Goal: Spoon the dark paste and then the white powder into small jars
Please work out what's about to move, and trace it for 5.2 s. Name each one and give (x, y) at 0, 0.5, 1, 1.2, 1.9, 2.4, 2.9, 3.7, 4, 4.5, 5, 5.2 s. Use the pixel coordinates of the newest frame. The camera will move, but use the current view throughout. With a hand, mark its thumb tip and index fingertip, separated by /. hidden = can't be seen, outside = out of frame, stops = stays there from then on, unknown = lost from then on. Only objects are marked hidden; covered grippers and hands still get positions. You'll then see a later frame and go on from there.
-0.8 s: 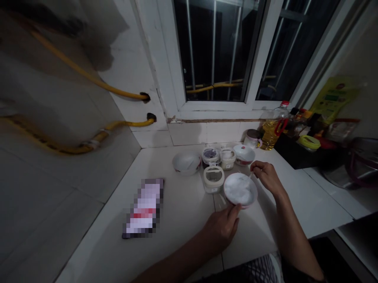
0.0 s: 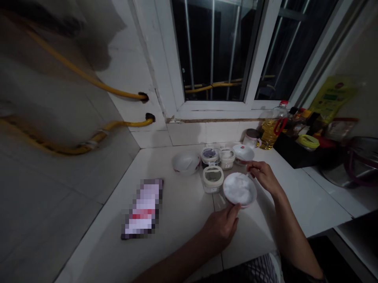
small white plastic spoon: (246, 178) (245, 178) (244, 177) (238, 180) (243, 174) (218, 179) (245, 171) (241, 176) (239, 179) (243, 175) stops
right hand: (252, 171)/(248, 173) (251, 170)/(247, 172) (249, 171)/(246, 173) (243, 175)/(240, 178) (249, 169)/(247, 169) (231, 176)/(223, 179) (254, 164)/(250, 167) (247, 170)/(244, 172) (243, 174)/(240, 176) (250, 170)/(246, 171) stops

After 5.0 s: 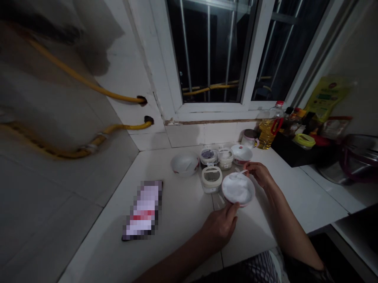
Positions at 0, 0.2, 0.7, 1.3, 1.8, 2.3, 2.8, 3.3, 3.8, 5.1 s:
small white plastic spoon: (240, 173) (241, 173) (224, 170) (240, 173) (240, 174) (241, 172) (237, 179) (241, 176) (236, 178) (219, 176)
right hand: (247, 169)/(245, 170) (247, 169)/(245, 170) (236, 168)/(231, 169) (247, 167)/(243, 170) (245, 168)/(242, 170) (248, 168)/(245, 168) (240, 174)/(238, 176) (246, 171)/(243, 172) (240, 173)/(237, 176) (233, 176)/(225, 179)

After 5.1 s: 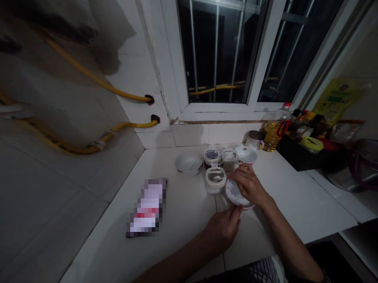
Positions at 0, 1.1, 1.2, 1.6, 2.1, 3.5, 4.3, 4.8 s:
small white plastic spoon: (223, 178) (246, 176) (246, 175) (237, 173) (223, 175) (246, 175) (224, 175) (246, 183)
right hand: (237, 178)/(229, 181) (253, 170)/(250, 171) (254, 170)/(250, 171) (247, 169)/(245, 169) (239, 176)/(230, 179) (254, 170)/(251, 171) (239, 176)/(230, 178) (251, 176)/(248, 179)

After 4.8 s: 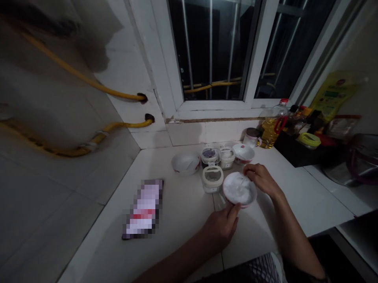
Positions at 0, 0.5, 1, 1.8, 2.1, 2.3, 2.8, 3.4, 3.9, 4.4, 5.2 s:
small white plastic spoon: (243, 181) (244, 178) (243, 177) (243, 177) (243, 175) (236, 172) (218, 175) (240, 182) (245, 177) (241, 174) (240, 171)
right hand: (248, 173)/(245, 177) (248, 172)/(244, 174) (248, 172)/(245, 174) (247, 172)/(243, 174) (249, 170)/(245, 171) (246, 166)/(243, 167) (233, 176)/(224, 177) (243, 173)/(238, 177) (248, 170)/(244, 171) (248, 167)/(244, 169) (249, 166)/(244, 170)

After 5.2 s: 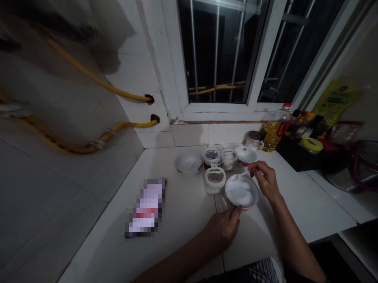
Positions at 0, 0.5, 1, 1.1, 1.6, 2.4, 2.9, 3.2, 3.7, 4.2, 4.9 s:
small white plastic spoon: (242, 174) (242, 185) (245, 179) (246, 178) (232, 171) (242, 178) (244, 179) (239, 184) (245, 177) (230, 170) (239, 183)
right hand: (252, 169)/(247, 172) (245, 178)/(242, 182) (252, 172)/(248, 174) (252, 172)/(248, 173) (244, 167)/(241, 168) (245, 174)/(241, 178) (248, 173)/(244, 175) (245, 178)/(240, 179) (251, 172)/(248, 174) (244, 167)/(239, 168) (244, 178)/(241, 182)

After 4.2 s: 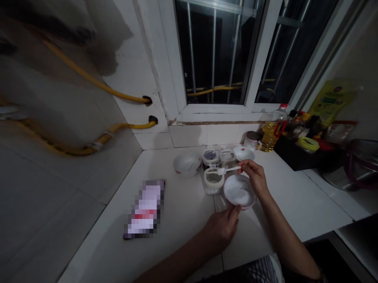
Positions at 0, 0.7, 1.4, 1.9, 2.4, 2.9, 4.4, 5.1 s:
small white plastic spoon: (229, 170) (237, 183) (241, 178) (243, 177) (221, 178) (241, 179) (242, 178) (220, 177)
right hand: (241, 166)/(237, 168) (242, 178)/(239, 182) (246, 174)/(242, 175) (248, 171)/(245, 173) (233, 176)/(225, 178) (244, 173)/(240, 177) (248, 171)/(244, 174) (235, 178)/(227, 180)

